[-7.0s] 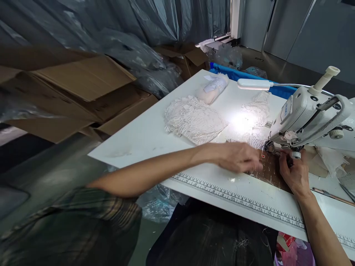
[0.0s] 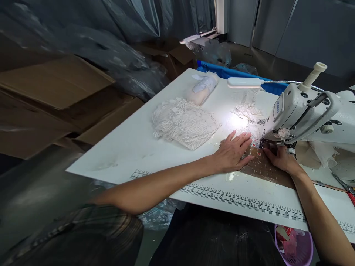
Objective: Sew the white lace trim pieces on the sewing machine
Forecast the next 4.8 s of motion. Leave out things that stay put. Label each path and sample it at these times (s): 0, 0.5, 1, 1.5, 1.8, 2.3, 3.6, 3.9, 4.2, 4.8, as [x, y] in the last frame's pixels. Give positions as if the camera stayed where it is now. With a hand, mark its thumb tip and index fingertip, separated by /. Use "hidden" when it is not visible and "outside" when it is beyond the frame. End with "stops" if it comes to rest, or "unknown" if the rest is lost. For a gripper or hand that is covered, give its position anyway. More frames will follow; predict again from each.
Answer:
white lace piece: [248, 139] [249, 139] [249, 137] [247, 137] [247, 137] [249, 131] [251, 128] stops
white lace piece: hidden hidden hidden hidden hidden hidden [198, 135] [239, 171] [241, 171] [240, 180]
left hand: [254, 157]/[254, 143] [253, 157]/[253, 142] [251, 149]/[254, 138] [253, 131]/[259, 133] [254, 129]/[256, 128] [256, 133]/[257, 131] [201, 125]/[197, 132] [237, 156]/[232, 158] [238, 151]/[236, 151] [252, 153]/[256, 154]
right hand: [263, 148]/[265, 150] [263, 147]/[265, 149] [264, 147]/[263, 143] [264, 148]/[265, 145] [265, 148]/[265, 145] [262, 150]/[264, 143] [264, 151]/[267, 145] [273, 157]/[272, 152] [276, 172]/[270, 161] [250, 179]/[248, 180]

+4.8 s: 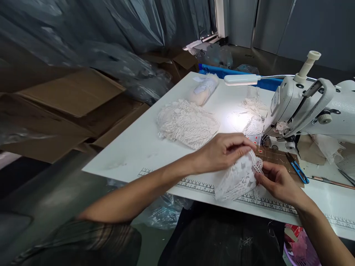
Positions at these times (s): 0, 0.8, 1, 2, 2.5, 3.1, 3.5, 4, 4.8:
white lace piece: [240, 176] [248, 154] [245, 154] [246, 152] [245, 152] [245, 153] [247, 152] [247, 152] [247, 147]
left hand: [251, 148]/[256, 150] [254, 153]/[256, 146] [256, 152]/[260, 151] [255, 155]/[254, 159] [255, 156]/[254, 158] [253, 157]/[255, 159] [254, 151]/[255, 151] [254, 155]/[255, 151] [257, 146]/[261, 145]
right hand: [250, 174]/[248, 176] [262, 155]/[263, 153] [260, 157]/[257, 156] [265, 158]/[256, 149] [271, 166]/[265, 163] [265, 167]/[254, 158] [267, 165]/[255, 159] [266, 166]/[255, 158] [266, 163]/[256, 152]

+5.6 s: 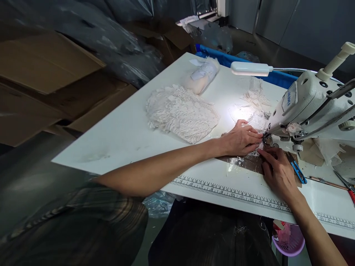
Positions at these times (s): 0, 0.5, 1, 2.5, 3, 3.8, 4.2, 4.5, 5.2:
white lace piece: [248, 143] [248, 144] [248, 142] [251, 138] [252, 138] [251, 135] [252, 134] [252, 132] [252, 127]
left hand: [258, 144]/[262, 144] [260, 144]/[259, 147] [259, 142]/[261, 144] [260, 140]/[260, 143] [261, 142]/[257, 143] [261, 145]/[254, 147] [261, 146]/[255, 148] [259, 147]/[255, 148] [257, 150]/[259, 142]
right hand: [266, 159]/[258, 150] [266, 159]/[258, 150] [267, 157]/[259, 145] [276, 151]/[270, 143] [276, 151]/[270, 143] [271, 153]/[262, 145] [270, 154]/[261, 145] [269, 155]/[260, 145] [275, 149]/[270, 149]

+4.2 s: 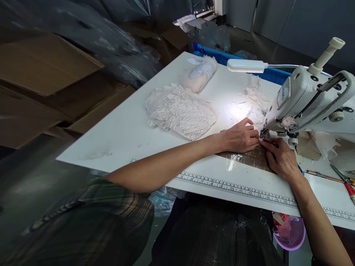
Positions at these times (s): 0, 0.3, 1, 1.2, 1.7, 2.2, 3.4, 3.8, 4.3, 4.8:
white lace piece: [250, 130] [250, 128] [249, 124] [250, 123] [247, 117] [253, 106] hidden hidden hidden hidden
white lace piece: hidden hidden hidden hidden hidden hidden [239, 159] [241, 155] [246, 160] [239, 166]
left hand: [259, 142]/[253, 144] [257, 143]/[254, 144] [255, 146]/[257, 138] [255, 146]/[257, 137] [255, 129]/[258, 120] [257, 108]/[262, 107] [241, 147]/[237, 147] [245, 139]/[240, 139] [262, 168]/[261, 169] [240, 146]/[243, 138]
right hand: [268, 149]/[259, 141] [267, 151]/[258, 141] [273, 144]/[268, 145] [278, 136]/[273, 142] [283, 157]/[279, 151] [280, 158]/[277, 152] [279, 159]/[277, 151] [285, 156]/[281, 152] [276, 164]/[269, 151] [257, 167]/[250, 157]

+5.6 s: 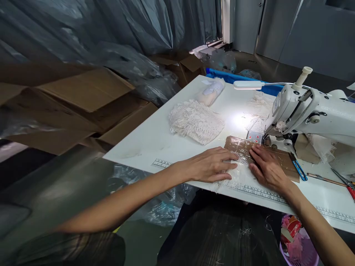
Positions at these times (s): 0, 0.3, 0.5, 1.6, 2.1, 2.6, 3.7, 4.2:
white lace piece: [233, 174] [238, 165] [247, 153] [242, 160] [242, 151] [248, 149] stops
left hand: [229, 176]/[236, 168] [235, 163]/[241, 157] [247, 154]/[244, 149] [252, 145]/[253, 148] [259, 143]/[258, 138] [248, 159]/[248, 157] [255, 155]/[253, 156] [255, 158]/[253, 159]
right hand: [251, 165]/[247, 151] [254, 257]/[243, 234] [276, 244]/[271, 244] [252, 154]/[255, 161] [255, 235]/[258, 245] [267, 154]/[260, 153] [266, 156]/[256, 150] [270, 155]/[259, 153]

